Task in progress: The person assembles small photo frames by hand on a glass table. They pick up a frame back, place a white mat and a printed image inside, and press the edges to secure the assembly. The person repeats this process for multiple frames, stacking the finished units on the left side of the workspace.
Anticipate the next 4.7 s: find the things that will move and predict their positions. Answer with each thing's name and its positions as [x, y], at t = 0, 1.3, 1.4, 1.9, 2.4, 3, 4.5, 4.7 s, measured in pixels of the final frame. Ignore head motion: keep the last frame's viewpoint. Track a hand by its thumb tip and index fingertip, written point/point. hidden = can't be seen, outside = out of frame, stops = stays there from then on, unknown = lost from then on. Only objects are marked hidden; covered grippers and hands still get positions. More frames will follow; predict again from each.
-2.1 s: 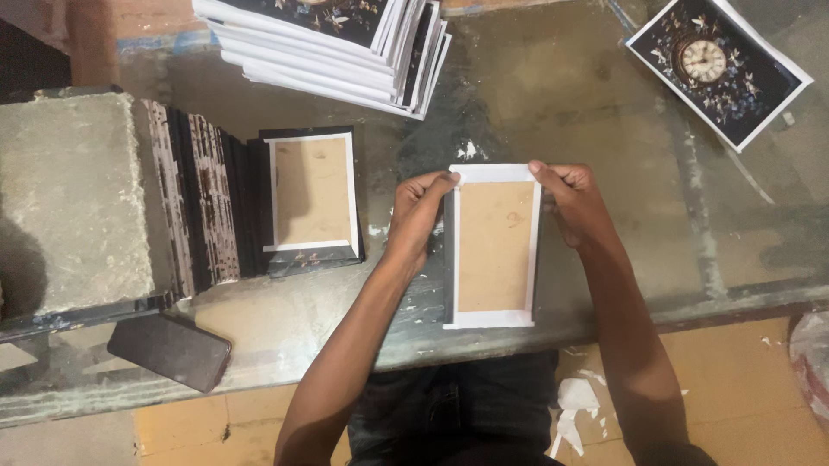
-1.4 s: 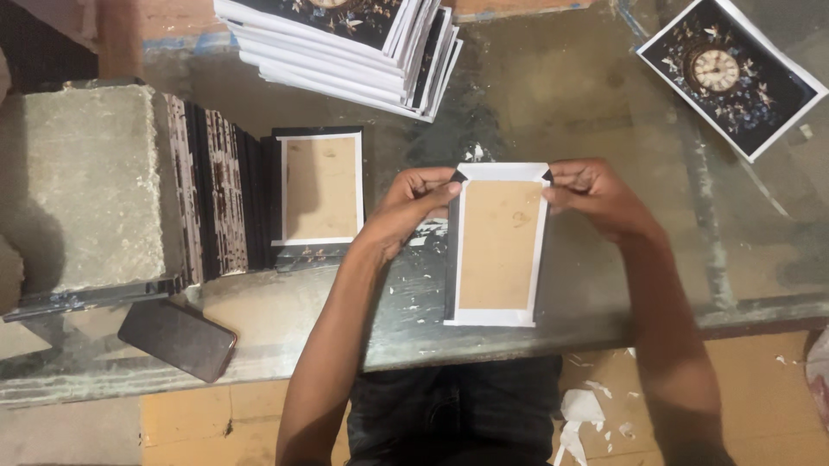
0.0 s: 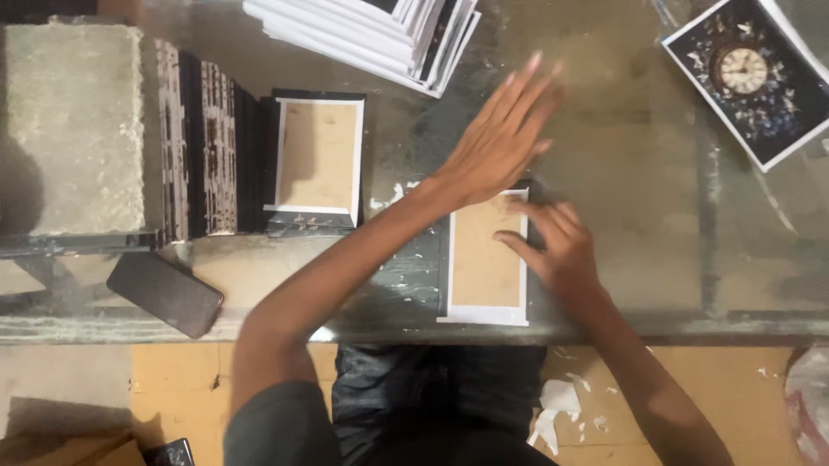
clock-print cover board with tan back: [487, 252] [511, 224] [516, 228] [510, 228] [494, 258] [487, 283] [491, 200] [269, 162]
left hand: [547, 148]/[560, 92] [472, 201]/[494, 190] [470, 201]/[497, 190] [466, 180]/[486, 188] [468, 199]/[472, 188] [474, 261]/[484, 246] [472, 217]/[485, 187] [367, 237]/[346, 224]
right hand: [497, 238]/[512, 206] [580, 217]/[561, 203] [602, 211]/[569, 207] [589, 212]/[573, 213] [543, 221]/[540, 202] [490, 283]/[492, 222] [505, 288]/[586, 246] [516, 275]/[583, 237]

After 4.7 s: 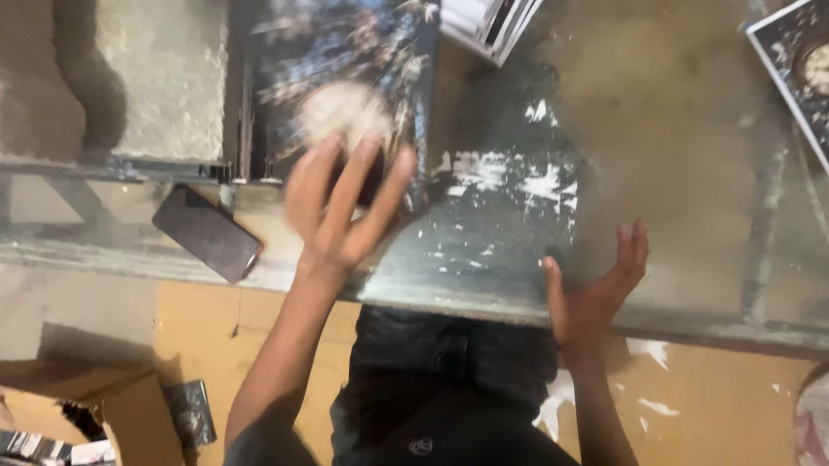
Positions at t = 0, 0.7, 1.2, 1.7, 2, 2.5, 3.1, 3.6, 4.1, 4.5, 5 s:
clock-print cover board with tan back: [339, 97] [388, 130] stops
clock-print cover board with tan back: hidden outside outside outside [749, 169] [553, 254] [546, 240] [541, 234] [567, 240] [550, 283] [547, 258]
left hand: [417, 192]/[401, 173] outside outside outside outside/[678, 10] [510, 251]/[579, 223] [486, 231]/[526, 201] [468, 205]/[476, 184] [544, 225]/[549, 213] [549, 278]/[622, 221] [498, 237]/[539, 215]
right hand: [548, 260]/[626, 228] [580, 269]/[621, 245] [582, 271]/[617, 247] [579, 278]/[617, 252] [629, 271]/[730, 204] [593, 277]/[592, 251] [572, 233]/[577, 220] [545, 250]/[632, 201] [558, 270]/[619, 228] [548, 293]/[559, 268] [619, 256]/[612, 240]

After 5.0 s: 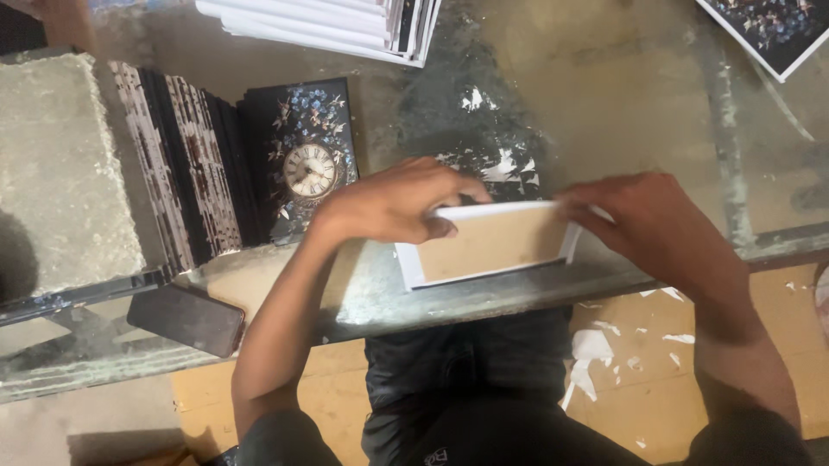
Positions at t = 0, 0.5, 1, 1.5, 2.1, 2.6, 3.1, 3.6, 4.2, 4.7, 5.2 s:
clock-print cover board with tan back: [492, 243] [489, 224] [479, 240] [483, 228] [508, 232] [515, 243] [508, 237] [512, 232] [494, 248] [492, 245] [486, 249]
left hand: [450, 230]/[483, 197] [444, 221]/[461, 183] [448, 243]/[465, 215] [446, 246]/[410, 200] [480, 258]/[475, 250] [483, 179]/[498, 174] [471, 154]/[489, 177] [487, 166]/[494, 156] [465, 212]/[486, 191] [508, 107]/[517, 75] [577, 139]/[613, 107]
right hand: [569, 215]/[560, 200] [529, 198]/[529, 175] [482, 249]/[495, 194] [513, 244]/[578, 182] [549, 254]/[631, 194] [584, 164]/[546, 162] [576, 172]/[556, 178] [559, 180]/[547, 163] [508, 226]/[508, 176] [502, 225]/[503, 192] [497, 216]/[608, 148]

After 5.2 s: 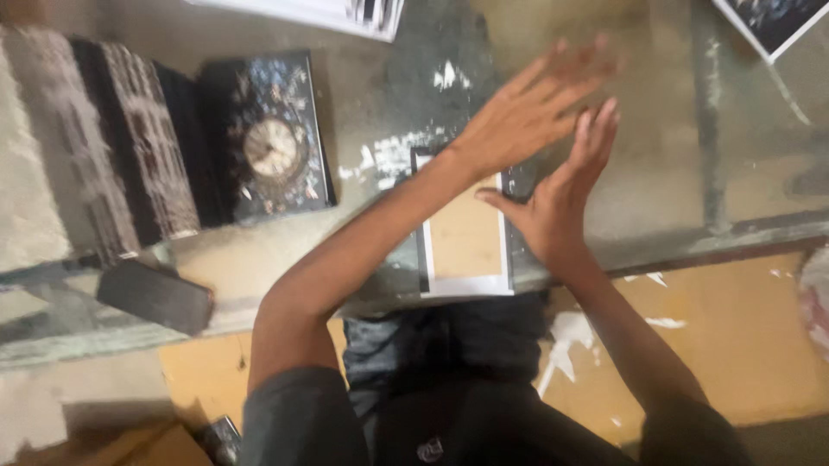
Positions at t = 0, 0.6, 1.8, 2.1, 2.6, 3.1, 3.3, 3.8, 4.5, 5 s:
clock-print cover board with tan back: [465, 225] [468, 200] [521, 201] [514, 198] [508, 203] [494, 202] [492, 203] [489, 210] [470, 224] [462, 224]
left hand: [561, 106]/[599, 69] [487, 127]/[460, 145] [452, 160]/[494, 154] [449, 153]/[474, 168] [440, 158]/[466, 173] [444, 163]/[454, 159] [452, 168]/[453, 154] [435, 167]/[442, 154] [446, 202]/[459, 180] [473, 77]/[479, 44]
right hand: [476, 190]/[589, 115] [499, 235]/[613, 169] [630, 164]/[590, 176] [627, 166]/[581, 168] [588, 175]/[581, 174] [560, 180]/[571, 165] [552, 186]/[567, 158] [530, 160]/[535, 131] [490, 225]/[487, 147] [479, 223]/[479, 178]

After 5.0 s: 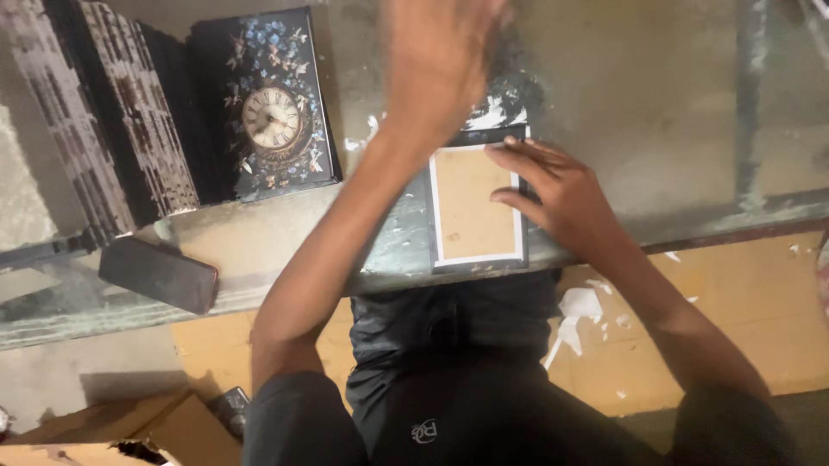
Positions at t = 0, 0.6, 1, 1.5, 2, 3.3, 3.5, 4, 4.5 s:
clock-print cover board with tan back: [477, 202] [482, 210] [483, 191] [283, 104] [261, 99] [283, 85] stops
left hand: [494, 42]/[503, 6] [585, 72]/[615, 24] [510, 86]/[490, 53] [266, 142]/[200, 110] [332, 57]/outside outside outside outside outside
right hand: [494, 201]/[496, 154] [498, 196]/[583, 106] [483, 253]/[561, 144] [558, 182]/[634, 130] [544, 173]/[582, 132] [555, 158]/[564, 137] [556, 160]/[566, 139] [560, 162]/[568, 142] [563, 166]/[569, 146]

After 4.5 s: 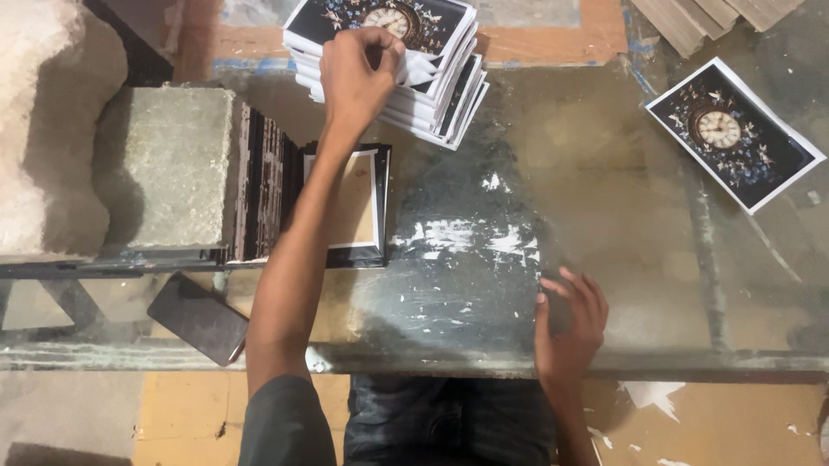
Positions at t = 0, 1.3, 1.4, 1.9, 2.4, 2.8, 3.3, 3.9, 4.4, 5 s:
clock-print cover board with tan back: [383, 26] [499, 330] [496, 327] [511, 282] [507, 283] [504, 285] [507, 286] [536, 279] [516, 300] [511, 291]
left hand: [396, 45]/[394, 50] [458, 328]/[520, 276] [468, 332]/[521, 285] [477, 269]/[500, 237] [480, 277]/[500, 254] [487, 274]/[498, 253] [472, 303]/[431, 248] [492, 311]/[499, 307] [476, 286]/[520, 263] [472, 287]/[498, 256]
right hand: [542, 298]/[546, 283] [545, 338]/[533, 315] [546, 326]/[534, 302] [551, 267]/[540, 254] [516, 275]/[511, 256] [519, 299]/[554, 243] [522, 299]/[585, 242] [547, 325]/[581, 287] [564, 295]/[562, 277] [516, 296]/[521, 264]

